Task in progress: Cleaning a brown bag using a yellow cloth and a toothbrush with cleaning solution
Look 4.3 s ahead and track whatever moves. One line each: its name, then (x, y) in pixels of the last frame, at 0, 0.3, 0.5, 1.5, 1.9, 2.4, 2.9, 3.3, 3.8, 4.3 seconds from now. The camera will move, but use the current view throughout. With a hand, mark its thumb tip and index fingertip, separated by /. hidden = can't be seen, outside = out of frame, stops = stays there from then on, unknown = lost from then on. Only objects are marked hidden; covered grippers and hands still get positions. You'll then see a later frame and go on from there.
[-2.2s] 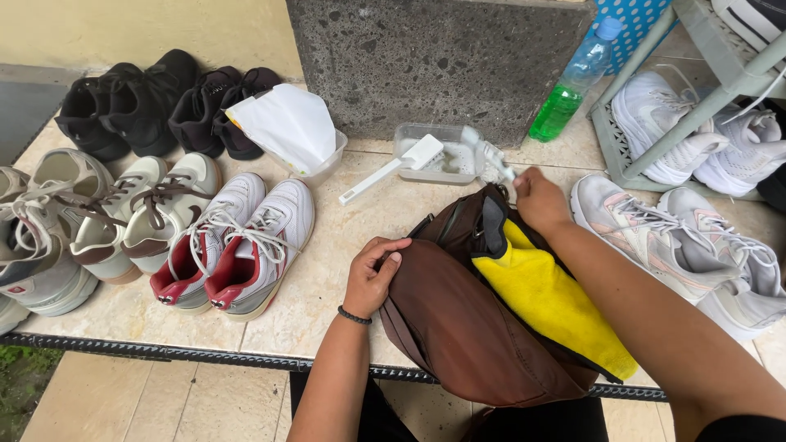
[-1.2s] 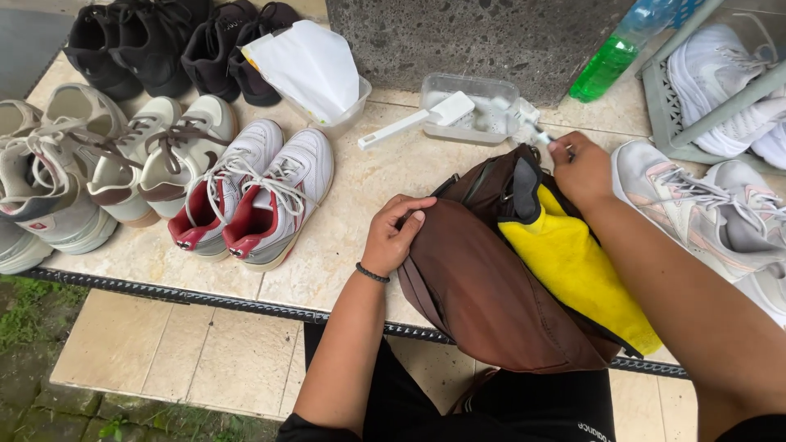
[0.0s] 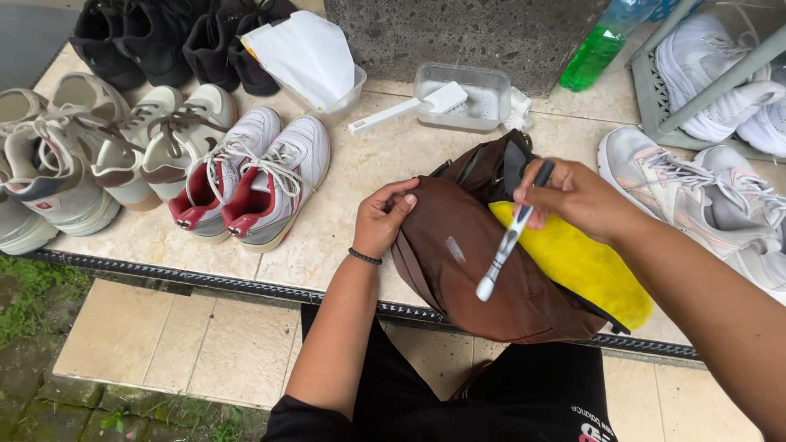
black and white toothbrush: (516, 228) (522, 226) (515, 204) (519, 192) (497, 205) (495, 244) (520, 247) (522, 248) (532, 247) (537, 224)
left hand: (415, 196)/(415, 181) (413, 195)/(414, 181) (412, 196)/(413, 183) (413, 194)/(417, 181) (416, 195)/(405, 183) (414, 195)/(410, 194) (419, 220)/(413, 189) (421, 222)/(410, 189) (420, 225)/(426, 210) (415, 231)/(425, 207)
right hand: (523, 195)/(518, 195) (525, 185)/(524, 182) (528, 178)/(528, 175) (537, 167)/(536, 167) (513, 182)/(509, 176) (500, 221)/(497, 218) (531, 225)/(530, 218) (538, 226)/(536, 227) (542, 225)/(546, 221) (554, 212)/(554, 205)

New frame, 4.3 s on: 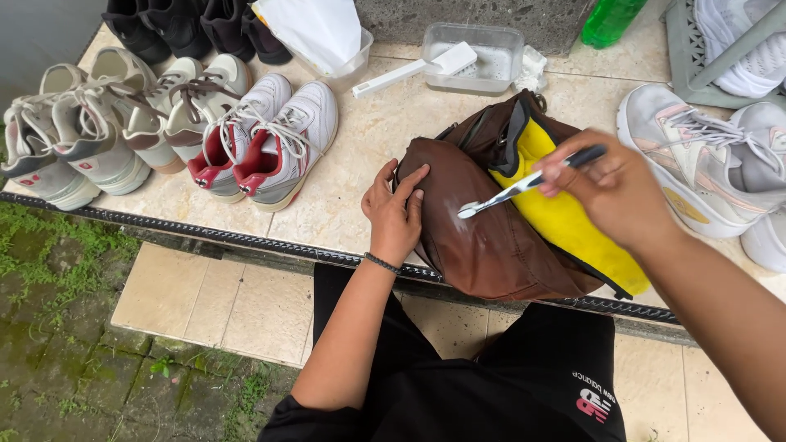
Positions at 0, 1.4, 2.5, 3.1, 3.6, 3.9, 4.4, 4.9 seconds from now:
black and white toothbrush: (531, 182) (512, 70) (545, 218) (547, 235) (509, 264) (517, 254) (539, 232) (535, 206)
left hand: (417, 194)/(426, 170) (418, 193)/(428, 168) (451, 204)/(430, 171) (451, 204)/(427, 173) (453, 205)/(429, 174) stops
right hand: (547, 168)/(549, 162) (536, 70)/(535, 70) (564, 181)/(561, 183) (549, 209)/(564, 223) (506, 243)/(520, 244) (514, 225)/(530, 226) (533, 202)/(543, 195) (530, 167)/(539, 167)

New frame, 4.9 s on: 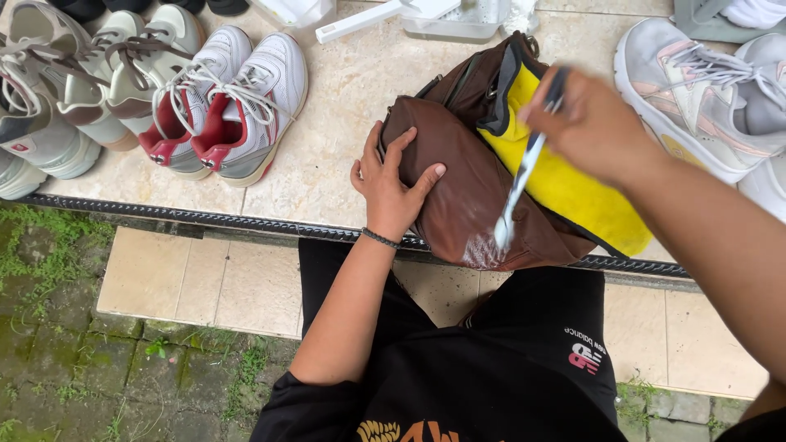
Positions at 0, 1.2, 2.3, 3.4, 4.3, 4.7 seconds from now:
black and white toothbrush: (531, 157) (517, 166) (484, 167) (460, 190) (467, 183) (475, 181)
left hand: (443, 167)/(415, 133) (443, 168)/(416, 135) (430, 160)/(415, 133) (414, 159)/(414, 132) stops
right hand: (525, 113)/(535, 112) (514, 126)/(524, 122) (490, 135)/(489, 129) (455, 164)/(457, 153) (464, 152)/(464, 144) (478, 149)/(478, 143)

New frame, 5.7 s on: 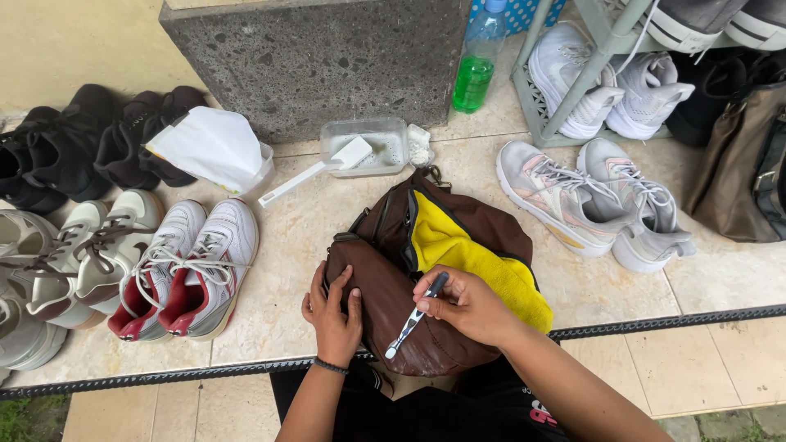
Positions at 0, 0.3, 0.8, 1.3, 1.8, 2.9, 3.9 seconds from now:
black and white toothbrush: (416, 316) (418, 315) (410, 316) (410, 320) (403, 323) (408, 320) (389, 304)
right hand: (418, 304)/(415, 292) (420, 306)/(418, 295) (414, 302)/(415, 297) (415, 304)/(414, 299) (405, 308)/(405, 305) (411, 309)/(410, 305) (391, 297)/(388, 288)

